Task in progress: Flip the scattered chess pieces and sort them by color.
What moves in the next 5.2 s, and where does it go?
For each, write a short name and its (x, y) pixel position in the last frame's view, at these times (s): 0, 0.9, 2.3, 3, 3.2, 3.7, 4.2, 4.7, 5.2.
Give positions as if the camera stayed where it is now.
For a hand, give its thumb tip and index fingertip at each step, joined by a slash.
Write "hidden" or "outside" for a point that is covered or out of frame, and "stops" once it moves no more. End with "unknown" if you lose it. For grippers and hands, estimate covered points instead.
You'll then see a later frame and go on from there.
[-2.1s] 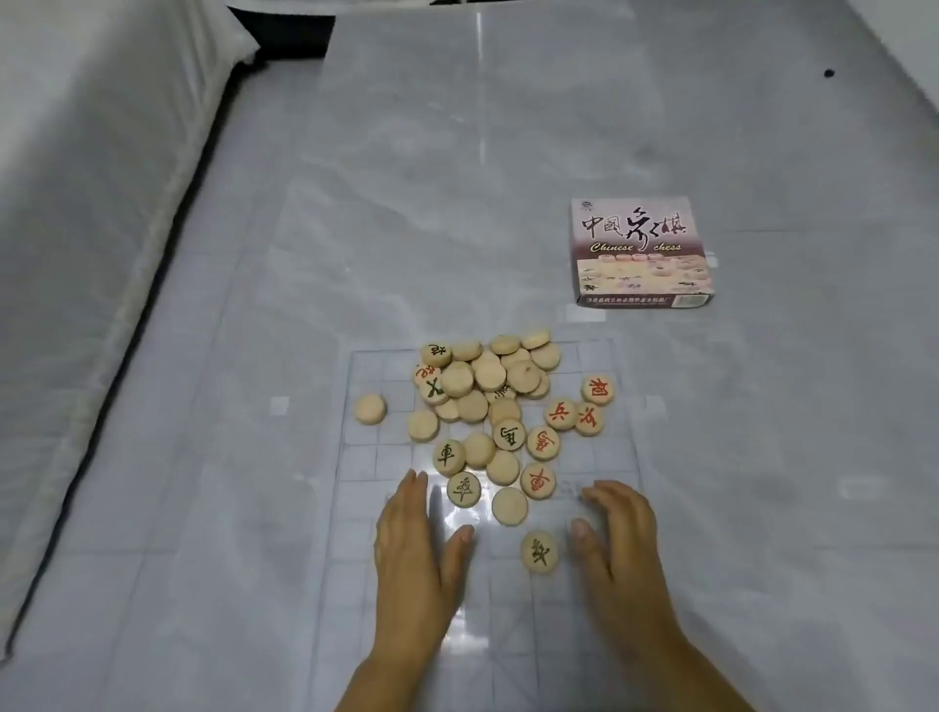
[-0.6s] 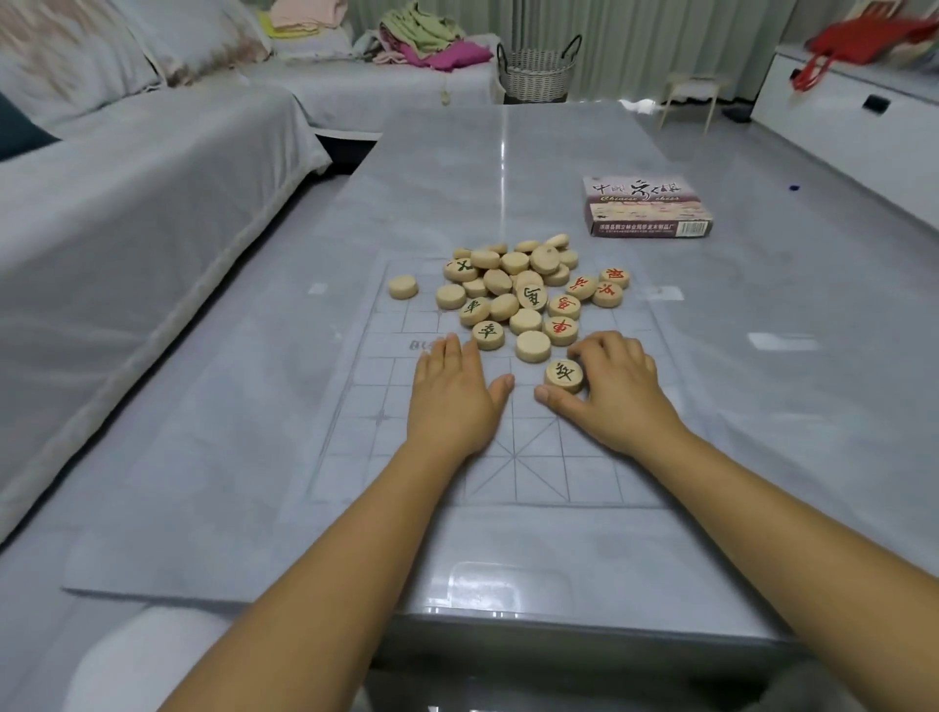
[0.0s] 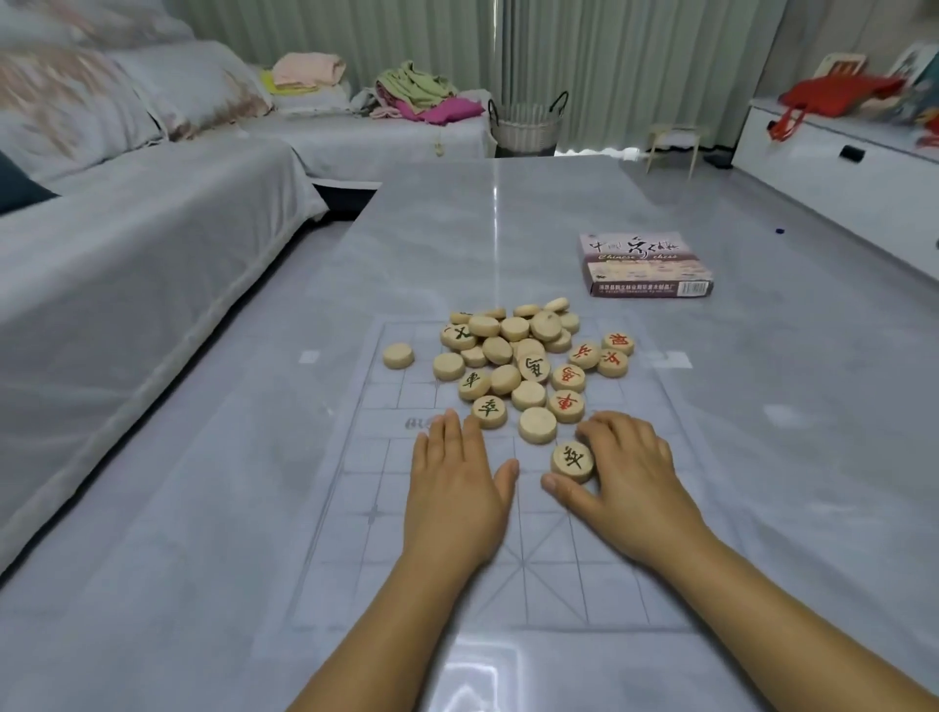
wooden chess piece, red horse: (537, 424) (537, 424) (534, 420) (511, 487) stops
wooden chess piece, red cannon: (528, 395) (528, 395) (528, 395) (528, 395) (527, 392) (546, 397) (606, 481) stops
wooden chess piece, red chariot: (505, 379) (505, 379) (505, 379) (505, 379) (505, 379) (505, 379) (505, 379) (505, 379) (543, 365)
left hand: (509, 448)/(469, 398) (512, 446)/(466, 393) (501, 480)/(479, 405) (492, 504)/(489, 425) (496, 504)/(488, 425) (527, 481)/(521, 435) (510, 475)/(515, 423) (490, 474)/(485, 402) (504, 512)/(501, 421)
right hand: (540, 467)/(565, 420) (541, 460)/(570, 412) (526, 415)/(536, 381) (518, 464)/(516, 474) (531, 388)/(525, 377) (552, 372)/(540, 367) (604, 443)/(596, 453) (567, 383)/(557, 370) (527, 368)/(525, 343)

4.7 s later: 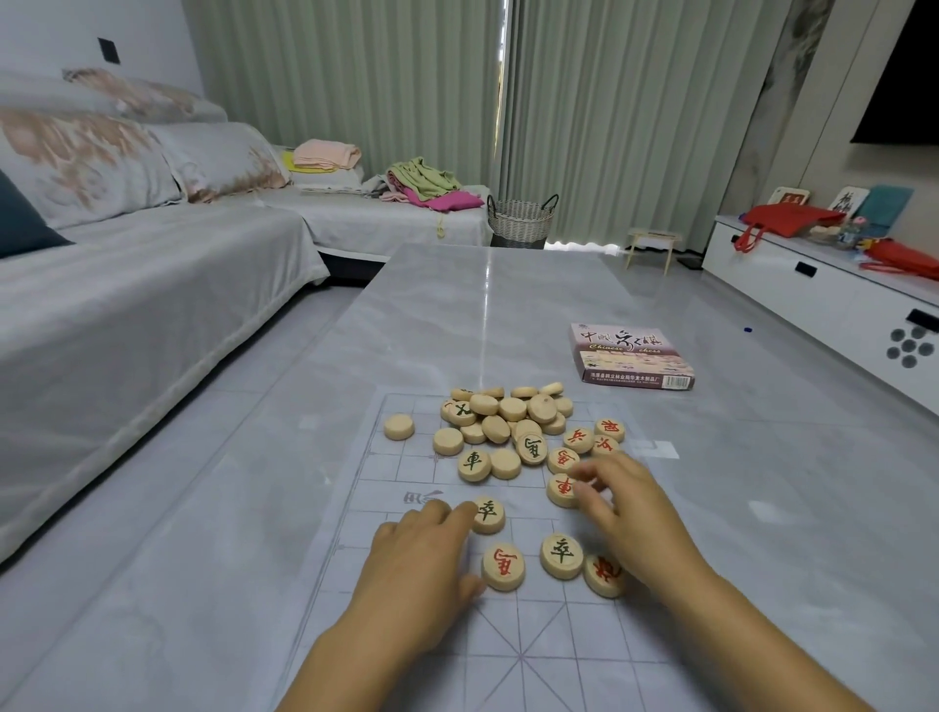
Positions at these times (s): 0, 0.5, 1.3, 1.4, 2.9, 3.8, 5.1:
wooden chess piece, black chariot: (474, 465) (474, 465) (474, 465) (474, 465) (479, 524) (481, 532) (481, 532)
wooden chess piece, black horse: (531, 448) (531, 448) (531, 448) (531, 448) (609, 527) stops
wooden chess piece, red chariot: (505, 462) (541, 451) (542, 521) stops
left hand: (490, 561)/(487, 485) (502, 602)/(501, 505) (497, 597)/(496, 508) (489, 575)/(484, 497) (460, 516)/(480, 472) (465, 497)/(454, 449) (470, 433)/(453, 405)
right hand: (566, 471)/(556, 457) (527, 454)/(525, 428) (586, 481)/(570, 474) (575, 463)/(563, 452) (603, 509)/(592, 496) (581, 425)/(575, 413) (621, 493)/(606, 474)

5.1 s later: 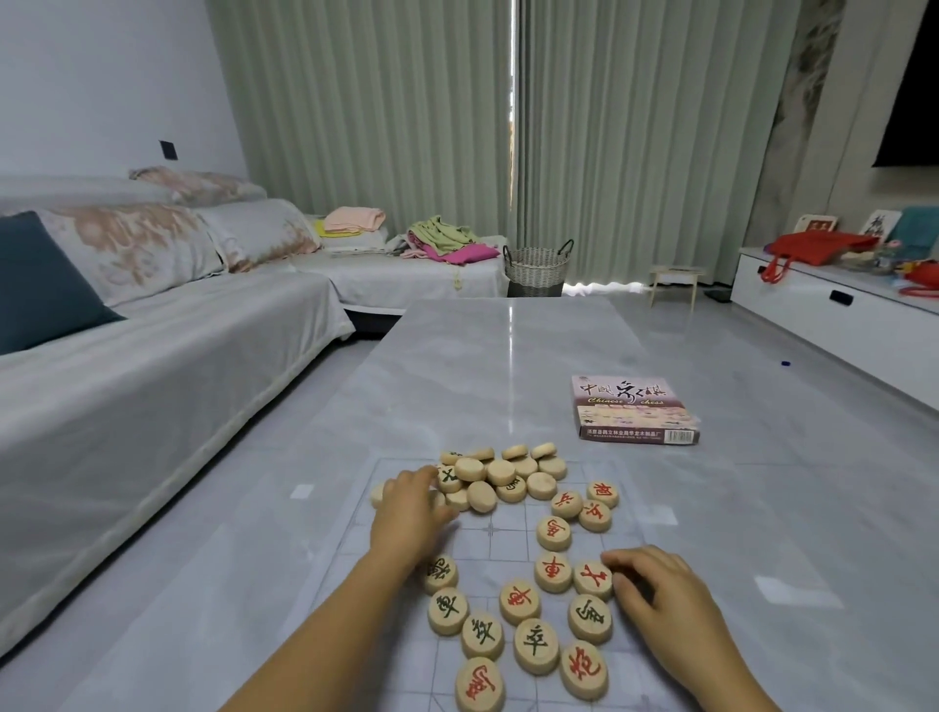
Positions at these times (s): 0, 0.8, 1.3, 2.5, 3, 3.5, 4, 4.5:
wooden chess piece, red soldier: (434, 501) (474, 561) stops
wooden chess piece, red soldier: (377, 496) (384, 491) (420, 548) (413, 558) stops
wooden chess piece, red general: hidden (488, 495) (488, 495) (483, 497) (586, 531) (602, 552) stops
left hand: (454, 501)/(439, 470) (397, 490)/(391, 472) (417, 528)/(431, 529) (394, 582)/(398, 531) (406, 594)/(405, 539) (411, 581)/(411, 535) (479, 475)/(488, 452) (502, 508)/(509, 508)
right hand: (606, 568)/(591, 547) (607, 570)/(593, 553) (608, 571)/(596, 557) (478, 508)/(480, 472) (590, 523)/(582, 504) (620, 542)/(614, 529) (609, 537)/(609, 515) (610, 536)/(605, 517)

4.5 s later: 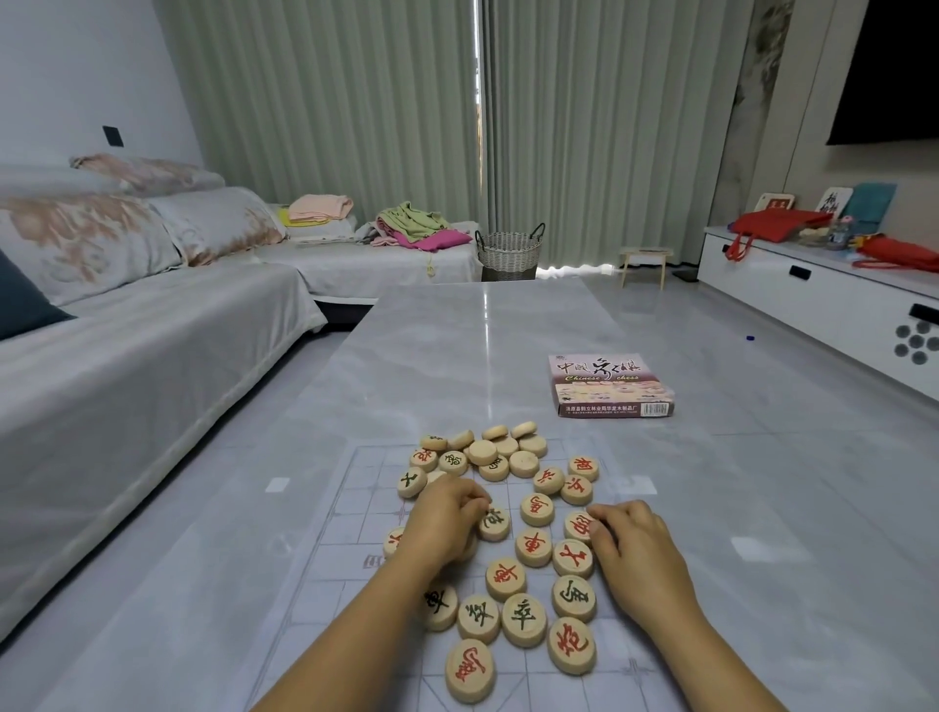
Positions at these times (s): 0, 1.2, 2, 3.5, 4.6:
wooden chess piece, red advisor: hidden hidden (432, 481) (461, 500) (458, 510)
left hand: (484, 488)/(491, 488) (491, 479)/(483, 509) (438, 476)/(434, 451) (476, 511)/(466, 471) (367, 515)/(377, 524)
right hand: (592, 508)/(587, 491) (590, 510)/(586, 491) (591, 509)/(586, 490) (589, 515)/(587, 495) (521, 454)/(524, 436)

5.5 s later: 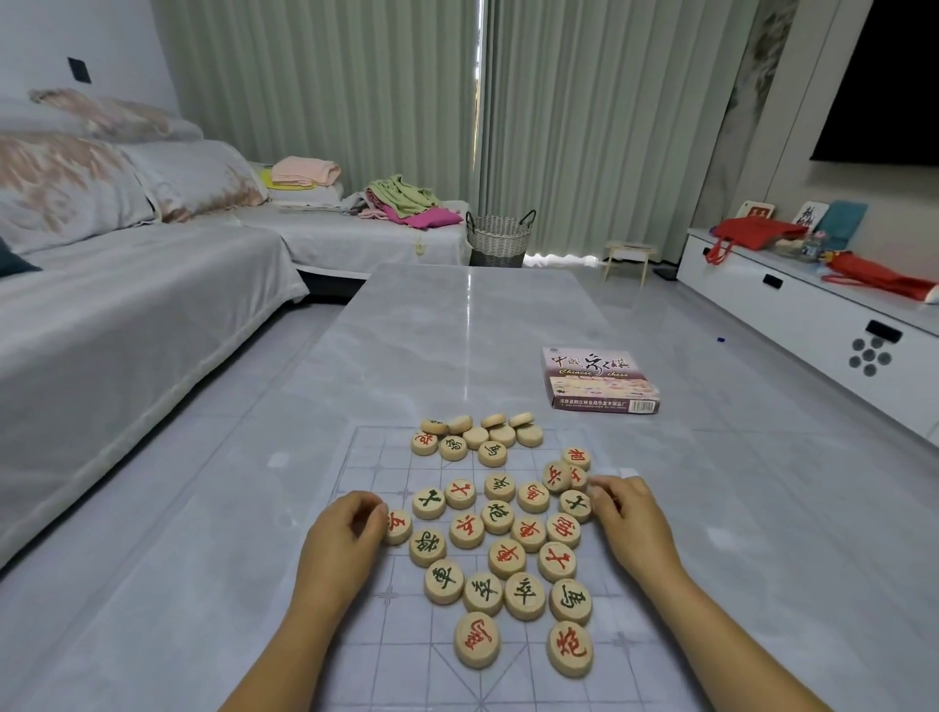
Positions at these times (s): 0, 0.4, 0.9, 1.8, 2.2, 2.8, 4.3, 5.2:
wooden chess piece, black elephant: (521, 420) (521, 420) (522, 420) (600, 536) stops
left hand: (380, 503)/(390, 506) (379, 502)/(390, 505) (378, 508)/(389, 511) (378, 507)/(387, 503) (388, 499)/(384, 487) (469, 435)/(477, 415) (374, 554)/(383, 492) (368, 550)/(373, 500)
right hand: (591, 486)/(582, 476) (548, 468)/(544, 461) (523, 432)/(529, 420) (614, 504)/(598, 510) (611, 509)/(595, 518) (600, 507)/(600, 525) (386, 489)/(380, 469) (466, 488)/(469, 469)

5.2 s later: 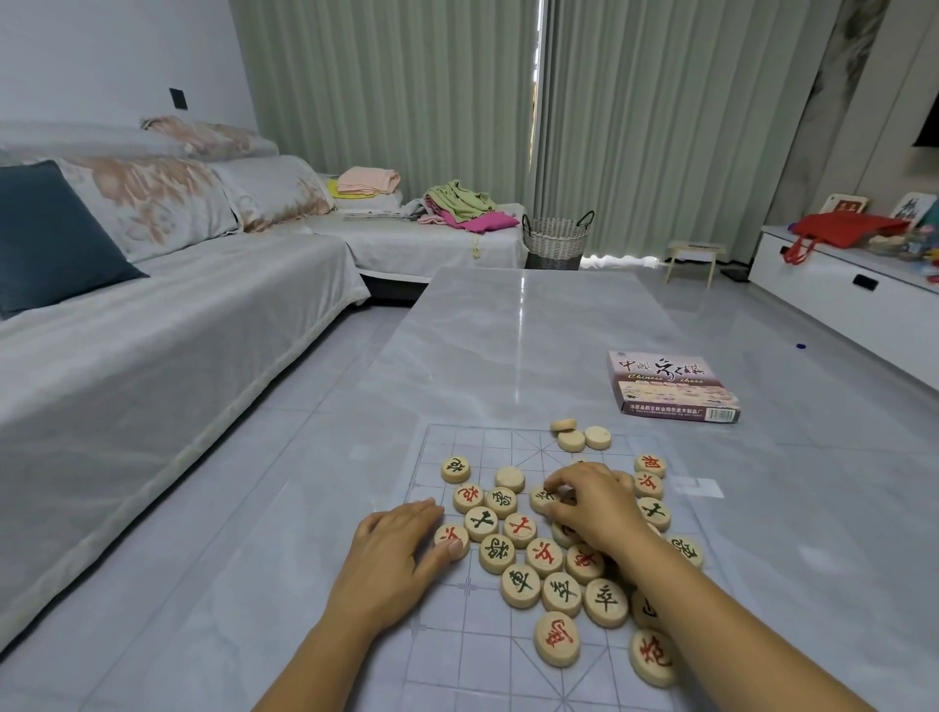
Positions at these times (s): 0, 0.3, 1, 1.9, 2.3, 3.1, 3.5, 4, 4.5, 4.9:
wooden chess piece, black chariot: (509, 479) (508, 478) (699, 556) (688, 599) (688, 599) (688, 599) (688, 599) (688, 599) (688, 599) hidden
wooden chess piece, black soldier: (597, 437) (597, 437) (597, 437) (599, 437) (627, 437) (723, 554) (723, 554) (723, 554) hidden hidden
wooden chess piece, red elephant: (571, 440) (571, 440) (571, 440) (571, 440) (571, 440) (571, 440) (569, 440) (705, 487) (698, 503) (693, 514)
right hand: (539, 490)/(540, 471) (517, 467)/(505, 450) (674, 562)/(689, 534) (605, 438)/(602, 418) (629, 418)/(615, 413) (691, 489)/(689, 482) (564, 434)/(585, 427) (720, 477)/(720, 503) (633, 451)/(633, 443) (574, 426)/(569, 411)

